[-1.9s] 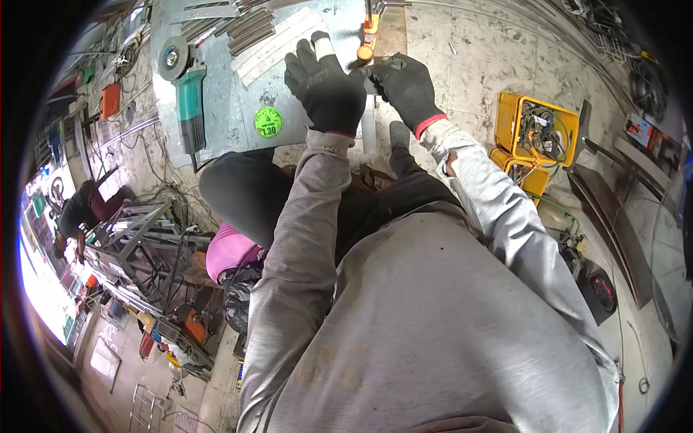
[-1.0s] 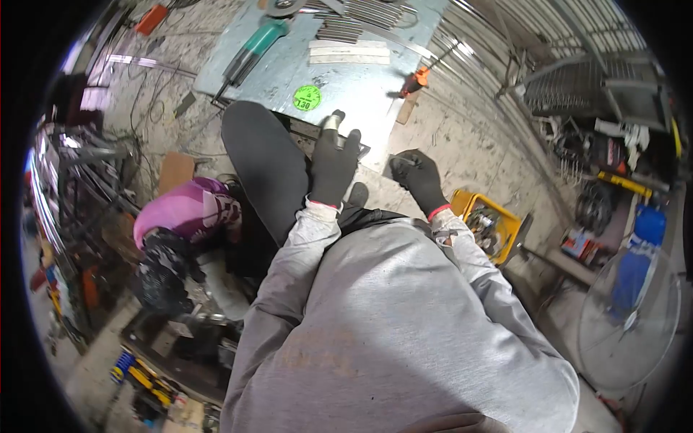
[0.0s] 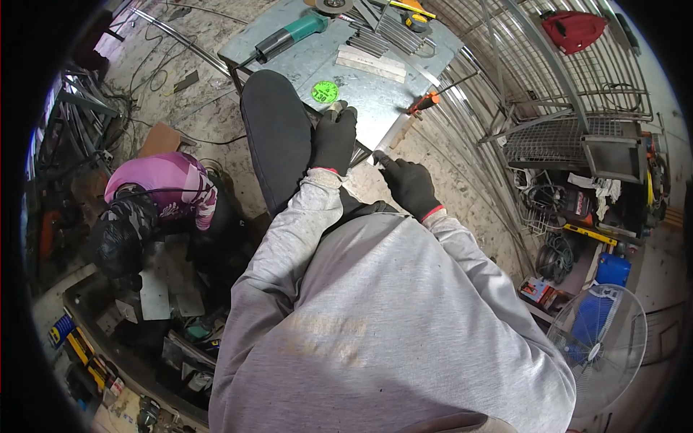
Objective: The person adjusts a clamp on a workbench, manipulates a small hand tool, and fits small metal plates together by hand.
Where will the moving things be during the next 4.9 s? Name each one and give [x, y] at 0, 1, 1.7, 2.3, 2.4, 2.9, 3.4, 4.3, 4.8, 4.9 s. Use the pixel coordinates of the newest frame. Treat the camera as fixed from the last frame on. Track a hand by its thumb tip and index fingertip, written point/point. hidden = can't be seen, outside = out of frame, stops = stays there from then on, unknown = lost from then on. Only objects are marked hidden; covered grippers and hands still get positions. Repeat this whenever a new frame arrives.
small grey sandpaper piece: [378, 158] [376, 169] [379, 159] [382, 155] [381, 156] [385, 149] [388, 142] stops
left hand: [351, 109]/[349, 105] [370, 171]/[365, 180] [374, 171]/[377, 180] [378, 165]/[377, 176] [374, 165]/[373, 177] [377, 156]/[364, 161] [382, 148]/[366, 155] [372, 158]/[364, 153] [368, 159]/[374, 150] [371, 154]/[376, 145]
right hand: [386, 173]/[377, 155] [384, 165]/[380, 167] [382, 157]/[384, 165] [382, 152]/[383, 161] [381, 154]/[381, 163] [386, 145]/[385, 152] stops

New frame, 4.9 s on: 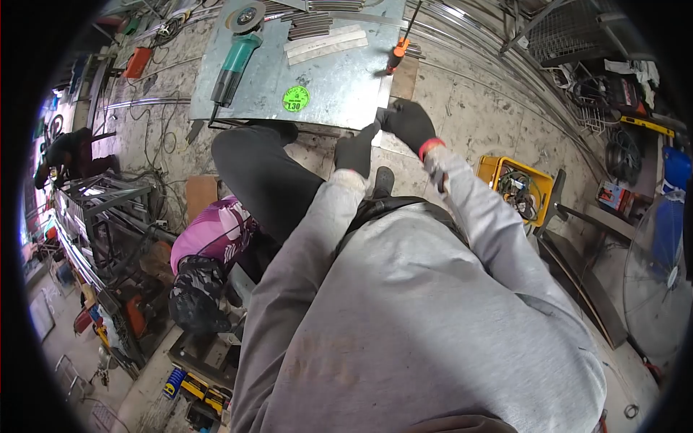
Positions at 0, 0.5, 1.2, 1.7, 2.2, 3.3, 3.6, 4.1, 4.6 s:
small grey sandpaper piece: [381, 115] [381, 119] [380, 108] [382, 103] [385, 105] [385, 106] [382, 130] stops
left hand: [370, 133]/[372, 121] [376, 135]/[373, 135] [370, 132]/[371, 122] [380, 134]/[376, 117] [378, 134]/[376, 116] [373, 135]/[376, 116] [374, 140]/[370, 147] [373, 158]/[378, 141] [376, 138]/[373, 150]
right hand: [380, 116]/[385, 119] [380, 117]/[383, 120] [379, 110]/[383, 112] [378, 105]/[383, 108] [385, 106]/[391, 109] [385, 107]/[389, 110] [383, 126]/[387, 129] stops

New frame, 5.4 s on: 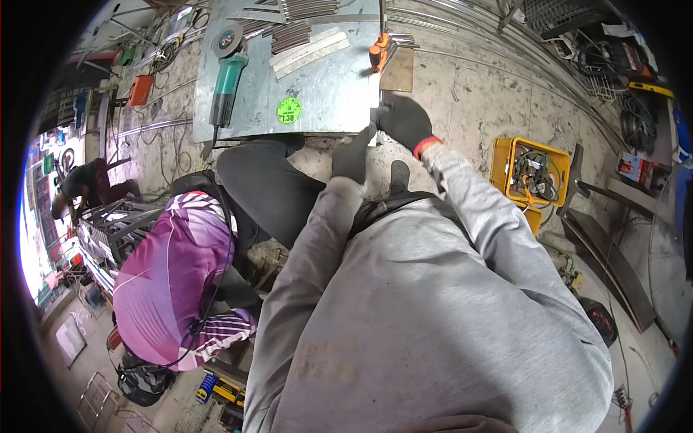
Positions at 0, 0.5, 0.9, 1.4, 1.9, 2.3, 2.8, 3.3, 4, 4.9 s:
small grey sandpaper piece: [376, 115] [373, 132] [372, 133] [391, 132] [379, 130] [379, 129] [377, 121] [378, 145] [378, 115] [376, 120]
left hand: [367, 128]/[371, 133] [365, 143]/[366, 152] [364, 162]/[366, 162] [338, 147]/[336, 147] [368, 141]/[370, 147] [369, 138]/[374, 143] [371, 131]/[369, 150] [362, 151]/[357, 157] [365, 126]/[350, 142] [369, 129]/[353, 136]
right hand: [374, 114]/[382, 112] [374, 128]/[381, 125] [371, 133]/[382, 130] [397, 129]/[395, 128] [386, 130]/[381, 129] [385, 130]/[382, 129] [375, 124]/[377, 127] [376, 143]/[376, 145] [375, 117]/[379, 122] [376, 118]/[376, 119]

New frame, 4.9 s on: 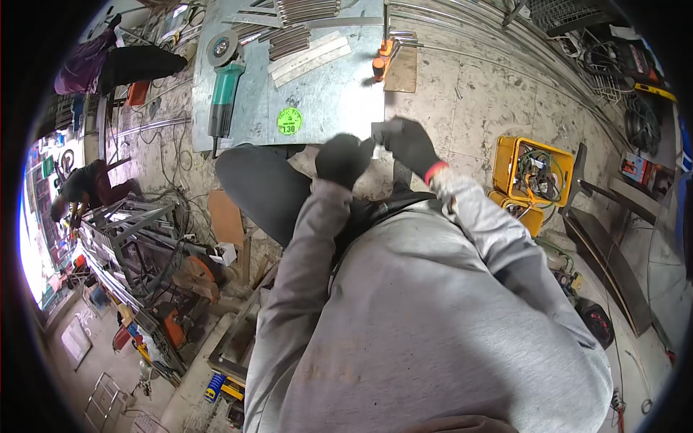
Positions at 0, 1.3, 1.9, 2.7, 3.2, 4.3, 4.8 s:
small grey sandpaper piece: [379, 131] [380, 91] [384, 124] [381, 132] [380, 120] [378, 89] [375, 164]
left hand: [372, 141]/[356, 147] [373, 101]/[359, 111] [379, 138]/[361, 145] [377, 146]/[359, 151] [375, 132]/[358, 138] [372, 88]/[354, 99] [364, 173]/[359, 172]
right hand: [379, 131]/[379, 130] [381, 91]/[379, 96] [381, 126]/[381, 129] [381, 134]/[380, 140] [380, 125]/[377, 126] [380, 89]/[379, 97] [381, 161]/[378, 168]

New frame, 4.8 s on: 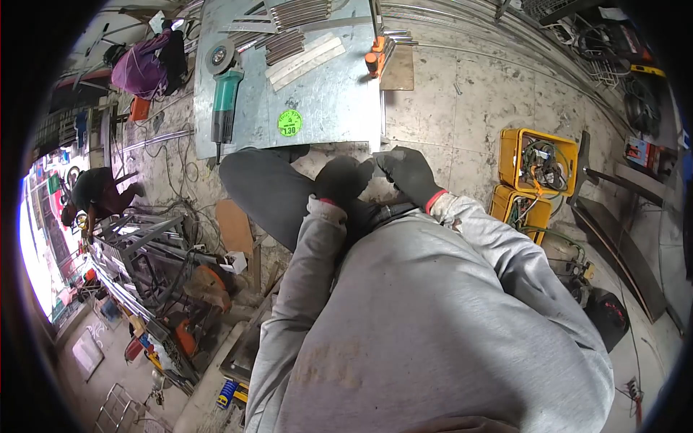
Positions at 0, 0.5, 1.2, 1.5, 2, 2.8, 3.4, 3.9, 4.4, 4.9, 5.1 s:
small grey sandpaper piece: [377, 159] [378, 149] [377, 104] [376, 90] [373, 161] [378, 95] [376, 163] [377, 151] [376, 86] [378, 155] [377, 165]
left hand: [366, 169]/[362, 169] [368, 152]/[352, 158] [371, 98]/[357, 108] [367, 89]/[354, 98] [366, 174]/[360, 172] [366, 86]/[354, 100] [364, 167]/[359, 171] [369, 154]/[356, 163] [368, 83]/[354, 96] [364, 163]/[359, 165] [368, 173]/[361, 176]
right hand: [382, 156]/[380, 163] [381, 145]/[384, 158] [381, 101]/[376, 109] [378, 90]/[381, 100] [382, 158]/[382, 165] [376, 96]/[380, 102] [380, 160]/[383, 166] [381, 149]/[385, 161] [378, 87]/[381, 100] [380, 154]/[385, 167] [381, 165]/[383, 174]

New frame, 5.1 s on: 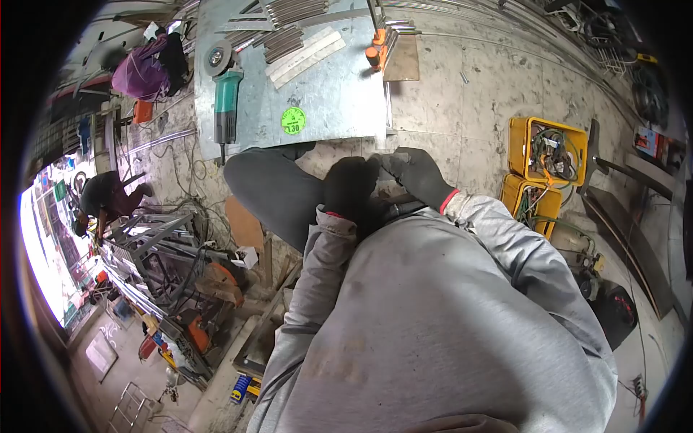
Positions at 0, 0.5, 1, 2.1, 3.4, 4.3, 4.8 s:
small grey sandpaper piece: [383, 160] [381, 147] [379, 80] [380, 150] [397, 155] [432, 134] [431, 135]
left hand: [375, 169]/[368, 172] [371, 146]/[362, 155] [371, 71]/[354, 80] [373, 168]/[369, 167] [370, 157]/[373, 170] [273, 178]/[320, 153] [278, 161]/[306, 139]
right hand: [387, 160]/[390, 169] [388, 143]/[391, 152] [379, 79]/[385, 86] [385, 149]/[387, 156] [401, 152]/[404, 162] [435, 130]/[438, 136] [433, 131]/[437, 135]

